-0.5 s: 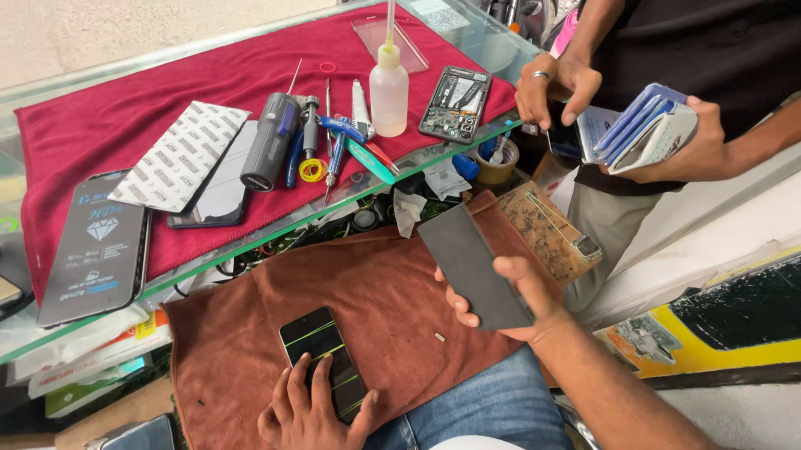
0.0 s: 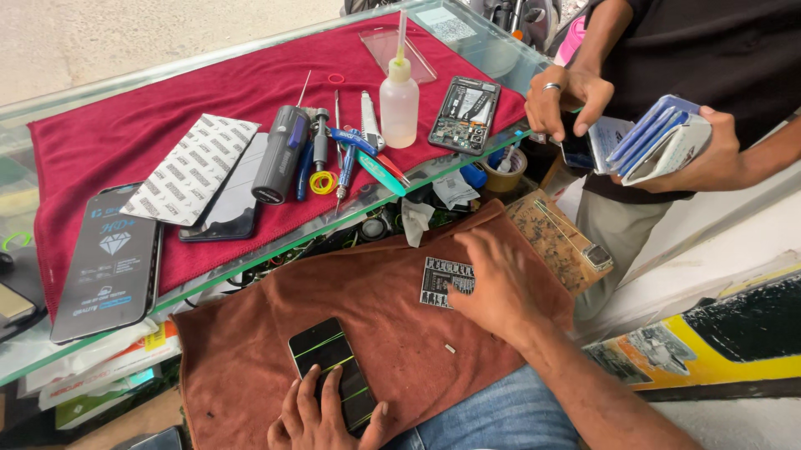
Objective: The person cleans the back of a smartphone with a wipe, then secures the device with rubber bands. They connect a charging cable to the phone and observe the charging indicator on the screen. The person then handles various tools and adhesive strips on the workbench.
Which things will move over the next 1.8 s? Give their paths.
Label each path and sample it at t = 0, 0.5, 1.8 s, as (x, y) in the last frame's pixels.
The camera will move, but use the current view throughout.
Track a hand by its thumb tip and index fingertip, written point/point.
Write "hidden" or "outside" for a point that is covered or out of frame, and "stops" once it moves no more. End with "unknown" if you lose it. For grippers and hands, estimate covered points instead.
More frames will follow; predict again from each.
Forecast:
right hand: (452, 289)/(460, 235) (489, 151)/(482, 169) unknown

